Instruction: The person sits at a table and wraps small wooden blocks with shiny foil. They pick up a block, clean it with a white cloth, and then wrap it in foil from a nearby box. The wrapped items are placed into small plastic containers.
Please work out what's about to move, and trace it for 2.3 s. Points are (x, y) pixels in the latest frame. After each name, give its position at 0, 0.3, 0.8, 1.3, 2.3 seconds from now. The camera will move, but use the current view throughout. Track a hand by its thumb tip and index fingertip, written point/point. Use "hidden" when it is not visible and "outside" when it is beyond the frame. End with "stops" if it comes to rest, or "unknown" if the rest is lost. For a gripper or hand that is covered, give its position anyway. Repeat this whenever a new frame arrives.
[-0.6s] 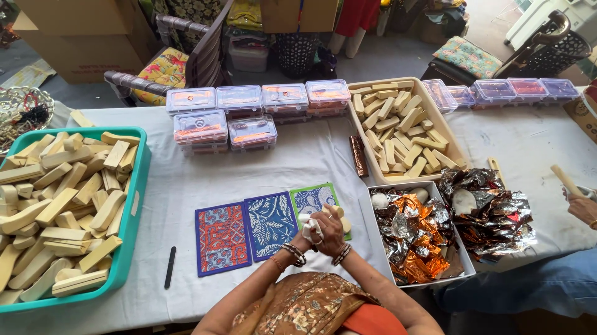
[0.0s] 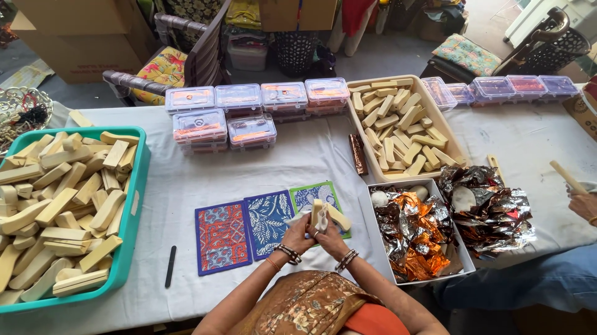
pale wooden block: (318, 212) (311, 230) (310, 217) (312, 221) (288, 218)
white cloth: (320, 222) (320, 230) (328, 207) (332, 203) (319, 224)
left hand: (321, 237)/(311, 212) (315, 241)/(311, 208) (315, 223)/(313, 225) (305, 227)/(301, 230) (310, 237)/(306, 227)
right hand: (316, 219)/(318, 207) (317, 240)/(316, 232) (317, 212)/(326, 204) (326, 204)/(329, 205) (326, 230)/(320, 219)

